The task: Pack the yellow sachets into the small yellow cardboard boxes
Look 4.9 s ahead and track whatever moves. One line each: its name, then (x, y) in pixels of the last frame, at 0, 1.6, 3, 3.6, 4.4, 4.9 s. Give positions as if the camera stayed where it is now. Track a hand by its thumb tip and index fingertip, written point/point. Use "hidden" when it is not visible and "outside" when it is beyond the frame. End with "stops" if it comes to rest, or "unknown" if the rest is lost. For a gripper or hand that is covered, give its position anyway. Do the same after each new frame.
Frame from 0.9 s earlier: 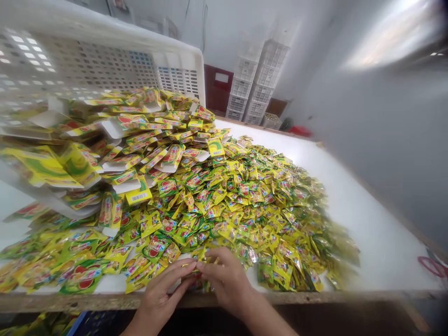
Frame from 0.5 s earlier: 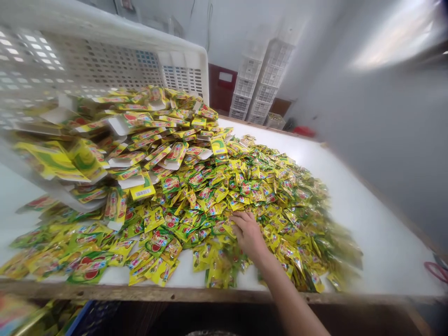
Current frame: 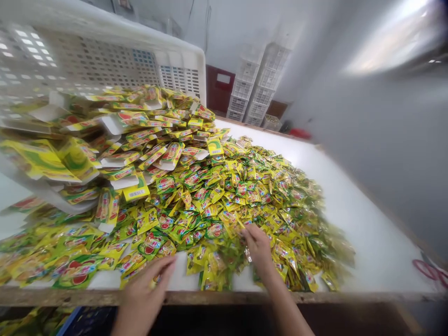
small yellow cardboard box: (107, 208) (128, 243) (187, 269) (185, 281) (191, 274) hidden
bunch of yellow sachets: (237, 227) (204, 249) (193, 252) hidden hidden hidden
left hand: (186, 259)/(184, 253) (121, 260)/(121, 238) (195, 271)/(199, 256) (186, 269)/(195, 260) (188, 273)/(194, 266) unknown
right hand: (244, 232)/(240, 233) (201, 257)/(198, 251) (199, 264)/(193, 256) (198, 267)/(202, 259) (198, 273)/(190, 269) (248, 234)/(234, 222)

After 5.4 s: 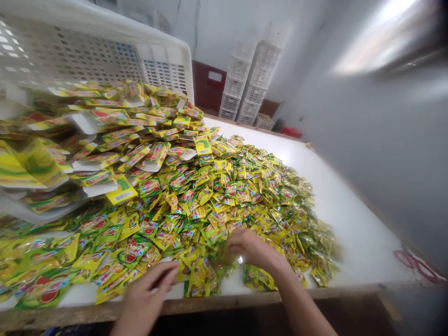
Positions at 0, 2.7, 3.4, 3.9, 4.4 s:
small yellow cardboard box: (122, 190) hidden hidden (193, 274) (195, 282)

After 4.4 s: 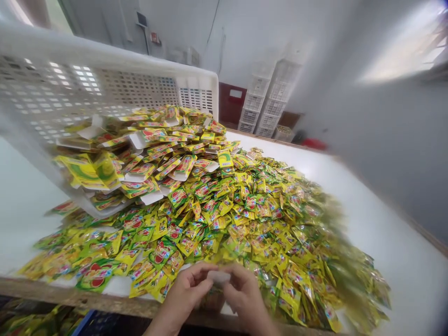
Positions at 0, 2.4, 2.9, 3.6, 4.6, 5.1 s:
small yellow cardboard box: hidden (195, 263) (203, 281) (206, 291) (206, 288) (209, 290)
left hand: (215, 277)/(220, 268) (185, 278)/(183, 269) (202, 284)/(203, 275) (213, 279)/(215, 261) (213, 282)/(215, 259) (201, 273)/(211, 265)

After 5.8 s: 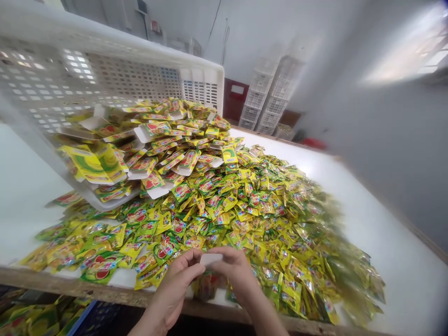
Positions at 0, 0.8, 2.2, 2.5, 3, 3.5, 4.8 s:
bunch of yellow sachets: hidden hidden (200, 253) (216, 256) (214, 278) (205, 255) hidden
left hand: (204, 267)/(208, 261) (208, 265)/(212, 263) (158, 262)/(159, 252) (201, 248)/(204, 239) (213, 279)/(211, 282) (190, 245)/(187, 247) unknown
right hand: (213, 264)/(210, 257) (215, 263)/(218, 264) (199, 263)/(205, 257) (215, 265)/(217, 255) (213, 283)/(212, 277) (208, 262)/(209, 260) unknown

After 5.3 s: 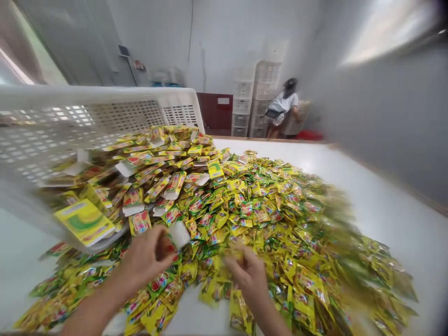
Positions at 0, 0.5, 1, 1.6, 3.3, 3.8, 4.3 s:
small yellow cardboard box: (170, 242) hidden hidden (193, 317) hidden hidden hidden
small yellow cardboard box: (84, 222) (84, 222) (84, 222) (84, 222) (84, 222) (84, 222) (98, 268)
bunch of yellow sachets: (232, 255) (218, 265) (203, 276) hidden hidden hidden hidden
bunch of yellow sachets: hidden hidden hidden hidden (247, 269) (245, 289) (244, 294)
right hand: (224, 260)/(225, 256) (216, 271)/(211, 265) (203, 282)/(198, 280) (200, 301)/(197, 299) (253, 275)/(254, 270) (246, 294)/(241, 296) (254, 298)/(243, 293)

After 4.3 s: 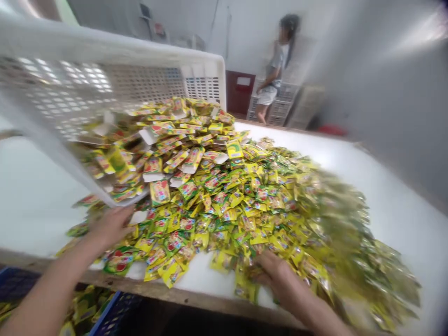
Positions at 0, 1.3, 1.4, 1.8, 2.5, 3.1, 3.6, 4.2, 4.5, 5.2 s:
small yellow cardboard box: (126, 220) (218, 269) (219, 270) (221, 279) (223, 274) hidden hidden hidden hidden hidden
small yellow cardboard box: (160, 191) (160, 191) (160, 191) (160, 191) (160, 191) (160, 191) (160, 191) (160, 191) (160, 191) (189, 228)
bunch of yellow sachets: hidden hidden hidden hidden hidden (239, 261) (251, 252) (251, 267) (255, 245) (263, 247)
left hand: (142, 216)/(134, 207) (227, 269)/(225, 256) (226, 269)/(226, 257) (221, 265)/(225, 256) (219, 270)/(225, 263) unknown
right hand: (262, 272)/(251, 265) (221, 256)/(220, 256) (220, 260)/(220, 264) (225, 267)/(226, 262) (231, 270)/(226, 263) (240, 260)/(234, 262) (254, 246)/(251, 246) (254, 280)/(251, 264) (272, 251)/(259, 252) (261, 249)/(263, 248)

